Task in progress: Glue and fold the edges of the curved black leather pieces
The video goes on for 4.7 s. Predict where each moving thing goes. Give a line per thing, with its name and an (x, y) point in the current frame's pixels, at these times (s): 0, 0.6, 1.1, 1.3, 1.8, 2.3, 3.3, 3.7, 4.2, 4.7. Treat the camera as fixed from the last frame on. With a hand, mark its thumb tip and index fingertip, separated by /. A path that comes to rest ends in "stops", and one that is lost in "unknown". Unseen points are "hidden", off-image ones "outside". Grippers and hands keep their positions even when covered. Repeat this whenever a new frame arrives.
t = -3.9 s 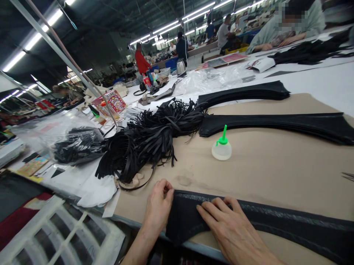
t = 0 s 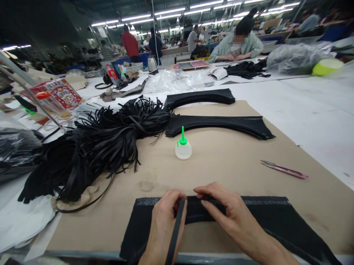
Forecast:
left hand: (185, 199)/(190, 203) (181, 197)/(183, 202) (179, 197)/(184, 201) (178, 197)/(183, 202) (178, 197)/(180, 200) (145, 192)/(144, 200) (135, 198)/(135, 199) (134, 198)/(135, 197) (132, 202)/(134, 196) (132, 203)/(135, 197)
right hand: (203, 200)/(194, 195) (207, 201)/(196, 198) (204, 204)/(191, 201) (202, 205)/(186, 201) (197, 206)/(186, 201) (198, 206)/(186, 200) (202, 205)/(186, 200) stops

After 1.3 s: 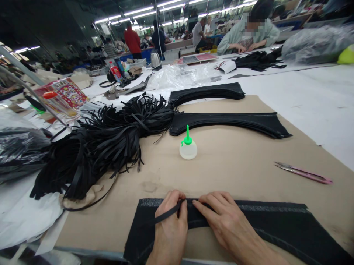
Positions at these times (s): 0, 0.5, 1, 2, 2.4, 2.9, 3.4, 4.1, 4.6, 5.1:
curved black leather piece: (210, 213) (213, 214) (218, 213) (216, 212) (212, 211) (211, 212) (211, 210) (214, 203) (206, 201) (206, 201)
thin black strip: (194, 200) (194, 201) (205, 199) (205, 199) (202, 198) (201, 199) (201, 198) (207, 196) (214, 200) (197, 194)
pink thread snips: (303, 173) (303, 173) (303, 173) (303, 173) (303, 173) (303, 173) (303, 173) (303, 173) (254, 172) (218, 170)
left hand: (183, 200)/(188, 205) (182, 200)/(184, 203) (148, 194)/(147, 201) (138, 200)/(138, 200) (137, 199)/(138, 198) (135, 202)/(138, 197) (135, 203)/(138, 197) (135, 200)/(136, 199) (139, 202)/(134, 203) (130, 204)/(133, 200)

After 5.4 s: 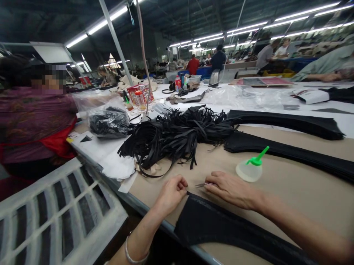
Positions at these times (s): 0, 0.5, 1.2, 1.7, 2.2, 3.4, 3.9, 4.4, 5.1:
curved black leather piece: (241, 232) (241, 232) (241, 232) (241, 232) (241, 232) (267, 261) (259, 250) (258, 247) (257, 247)
thin black strip: (241, 218) (237, 217) (237, 218) (273, 235) (273, 235) (281, 242) (270, 232) (268, 231) (266, 231)
pink thread snips: (208, 184) (198, 186) (197, 186) (205, 178) (315, 201) (332, 207) stops
left hand: (184, 192)/(187, 188) (184, 191)/(188, 188) (183, 192)/(188, 188) (167, 202)/(166, 205) unknown
right hand: (206, 185)/(211, 192) (195, 189)/(199, 186) (194, 190)/(196, 187) (200, 179)/(205, 182) (315, 204)/(306, 197) (244, 234)/(228, 217) (247, 229)/(228, 211) (220, 202)/(216, 202) (217, 202)/(212, 202)

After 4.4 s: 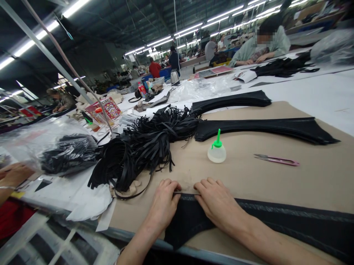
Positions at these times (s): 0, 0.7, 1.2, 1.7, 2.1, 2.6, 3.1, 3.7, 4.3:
curved black leather piece: (246, 215) (245, 215) (245, 214) (246, 216) (245, 216) (249, 216) (252, 215) stops
left hand: (176, 195)/(182, 193) (176, 193)/(183, 194) (176, 192)/(182, 196) (179, 203)/(184, 196) (167, 197)/(175, 193) (166, 201)/(176, 194) (180, 206)/(190, 192) (183, 208)/(197, 197) (189, 206)/(205, 196)
right hand: (199, 194)/(197, 195) (197, 195)/(194, 197) (199, 197)/(195, 202) (198, 203)/(195, 203) (196, 204)/(194, 205) (195, 205)/(194, 207) (197, 202)/(194, 199) (221, 204)/(220, 205) (222, 208)/(221, 207)

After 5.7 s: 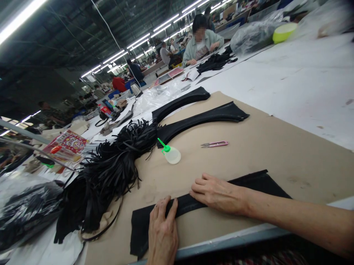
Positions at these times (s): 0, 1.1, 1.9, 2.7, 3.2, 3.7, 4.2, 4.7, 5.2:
curved black leather piece: (191, 201) (195, 201) (200, 198) (199, 199) (200, 198) (196, 201) stops
left hand: (167, 215)/(177, 199) (183, 211)/(190, 193) (189, 207)/(198, 191) (202, 205)/(209, 187) (205, 203)/(213, 188) (210, 201)/(221, 185) (214, 199)/(227, 183) (222, 196)/(236, 180) (223, 195)/(235, 181)
right hand: (198, 198)/(198, 199) (200, 196)/(200, 195) (217, 192)/(212, 191) (221, 190)/(221, 189) (240, 185)/(231, 185) (243, 184)/(233, 183) (258, 181)/(244, 178) (278, 176)/(256, 172) (276, 181)/(250, 174)

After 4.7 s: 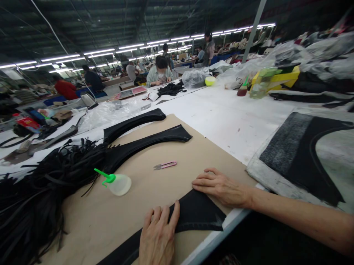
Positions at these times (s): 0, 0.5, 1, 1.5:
right hand: (206, 191)/(193, 190) (205, 196)/(188, 193) (202, 183)/(201, 187) (202, 183)/(201, 188)

